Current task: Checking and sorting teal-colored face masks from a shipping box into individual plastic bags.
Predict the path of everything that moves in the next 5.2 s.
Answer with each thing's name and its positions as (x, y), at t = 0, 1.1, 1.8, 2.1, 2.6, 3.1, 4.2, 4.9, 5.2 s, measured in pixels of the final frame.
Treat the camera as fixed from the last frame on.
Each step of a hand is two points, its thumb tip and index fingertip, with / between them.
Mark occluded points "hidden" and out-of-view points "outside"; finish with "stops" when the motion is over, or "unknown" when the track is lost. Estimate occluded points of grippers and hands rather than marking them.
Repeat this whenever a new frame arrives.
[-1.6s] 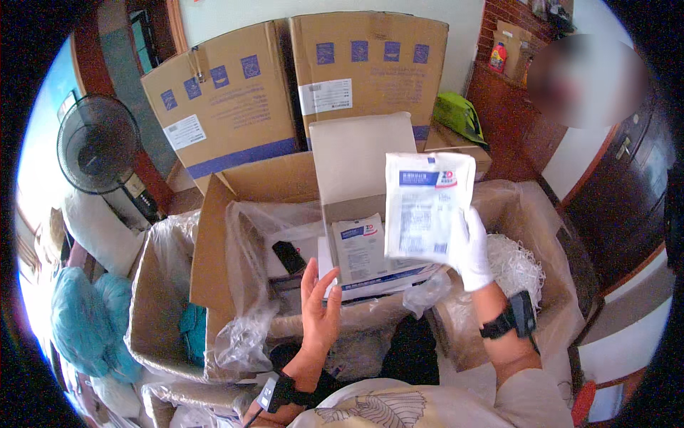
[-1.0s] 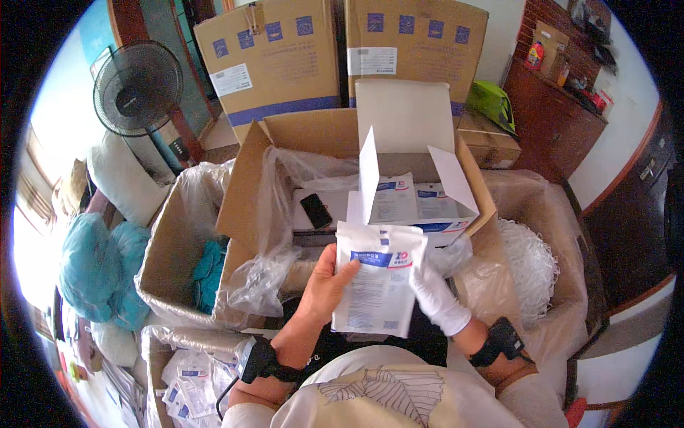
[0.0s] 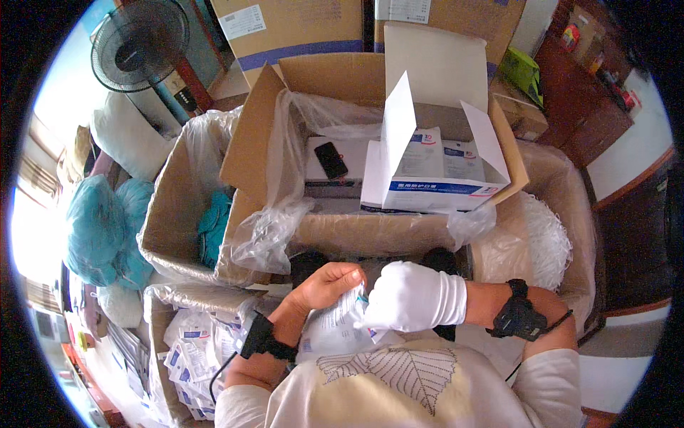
white printed mask packets: (340, 324) (321, 277) (342, 240) (346, 246) (347, 242) (346, 244) (329, 253) (288, 241) (164, 307)
teal face masks with white straps: hidden hidden hidden hidden hidden (380, 247) (367, 236) (369, 217) (413, 196)
left hand: (360, 273)/(363, 290) (344, 239)/(338, 239) (304, 235)/(308, 239) (304, 233)/(304, 244) (304, 228)/(307, 230) (298, 227)/(301, 231) (282, 233)/(290, 237) (233, 245)/(239, 247) (151, 345)/(149, 346)
right hand: (381, 318)/(376, 316) (350, 274)/(357, 258) (370, 261)/(361, 249) (372, 263)/(369, 251) (368, 275)/(366, 246) (373, 261)/(373, 246) (356, 262)/(339, 252) (388, 225)/(386, 223) (428, 202)/(419, 193)

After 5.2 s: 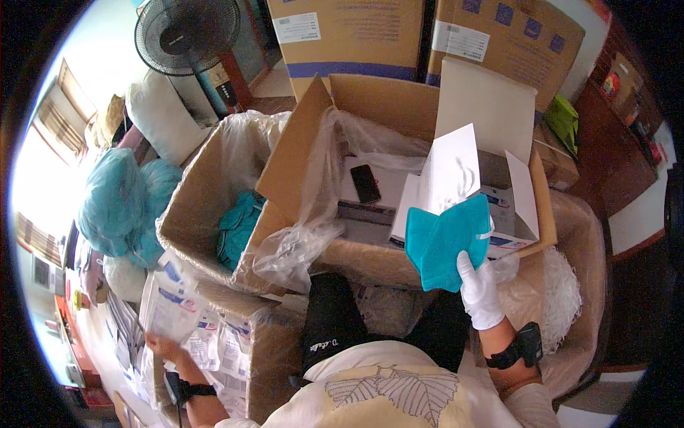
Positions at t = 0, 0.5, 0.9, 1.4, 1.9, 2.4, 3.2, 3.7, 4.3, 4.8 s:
white printed mask packets: (171, 300) (188, 346) hidden hidden hidden hidden hidden hidden hidden hidden
teal face masks with white straps: (447, 244) (373, 281) (392, 281) (334, 251) (355, 290) (347, 272) (366, 275) (359, 277) (325, 331) (348, 345)
left hand: (151, 333)/(148, 333) (301, 317)/(315, 283) (363, 284)/(378, 278) (325, 260)/(319, 252) (350, 293)/(341, 282) (337, 273)/(329, 258) (353, 265)/(354, 236) (356, 265)/(364, 234) (386, 315)/(372, 286) (388, 306)/(396, 285)
right hand: (461, 253)/(453, 240) (387, 298)/(385, 280) (406, 306)/(408, 288) (430, 288)/(437, 271) (364, 303)/(367, 265) (405, 278)/(406, 242) (390, 258)/(381, 264) (374, 275)/(376, 262) (396, 309)/(385, 311) (391, 313)/(386, 322)

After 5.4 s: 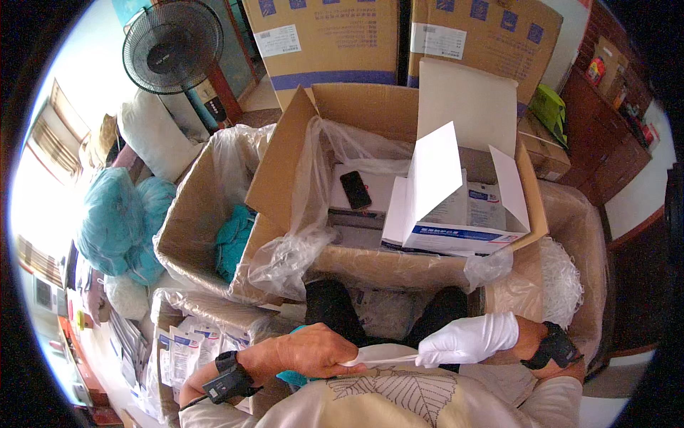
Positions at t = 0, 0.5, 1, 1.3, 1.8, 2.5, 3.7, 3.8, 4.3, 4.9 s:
teal face masks with white straps: (298, 362) (283, 317) (299, 305) (286, 293) (289, 322) (319, 342) (344, 346) (338, 345) (333, 345) (342, 353)
left hand: (362, 373)/(340, 364) (289, 252)/(301, 281) (309, 211)/(324, 244) (284, 210)/(298, 237) (314, 276)/(307, 279) (352, 306)/(355, 306) (376, 311)/(373, 309) (373, 310)/(371, 311) (370, 313)/(358, 313) (371, 313)/(368, 315)
right hand: (427, 364)/(419, 365) (459, 265)/(449, 278) (361, 282)/(333, 318) (361, 323)/(351, 341) (364, 295)/(355, 298) (377, 298)/(372, 300) (373, 290)/(375, 300) (375, 290)/(377, 299) (375, 306)/(374, 316) (381, 309)/(383, 308)

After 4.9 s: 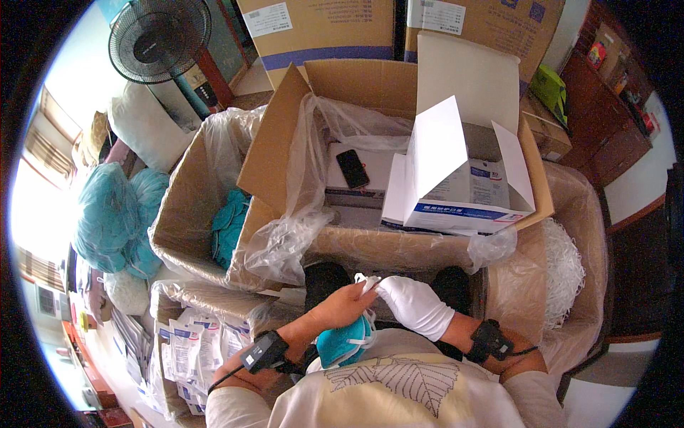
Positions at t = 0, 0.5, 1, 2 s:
teal face masks with white straps: (344, 339) (327, 340) (316, 342) (314, 339)
left hand: (373, 296)/(370, 298) (367, 325)/(365, 320) (354, 379)/(359, 371) (366, 365)/(357, 356)
right hand: (384, 292)/(386, 291) (382, 324)/(385, 327) (442, 373)/(443, 372) (442, 355)/(437, 357)

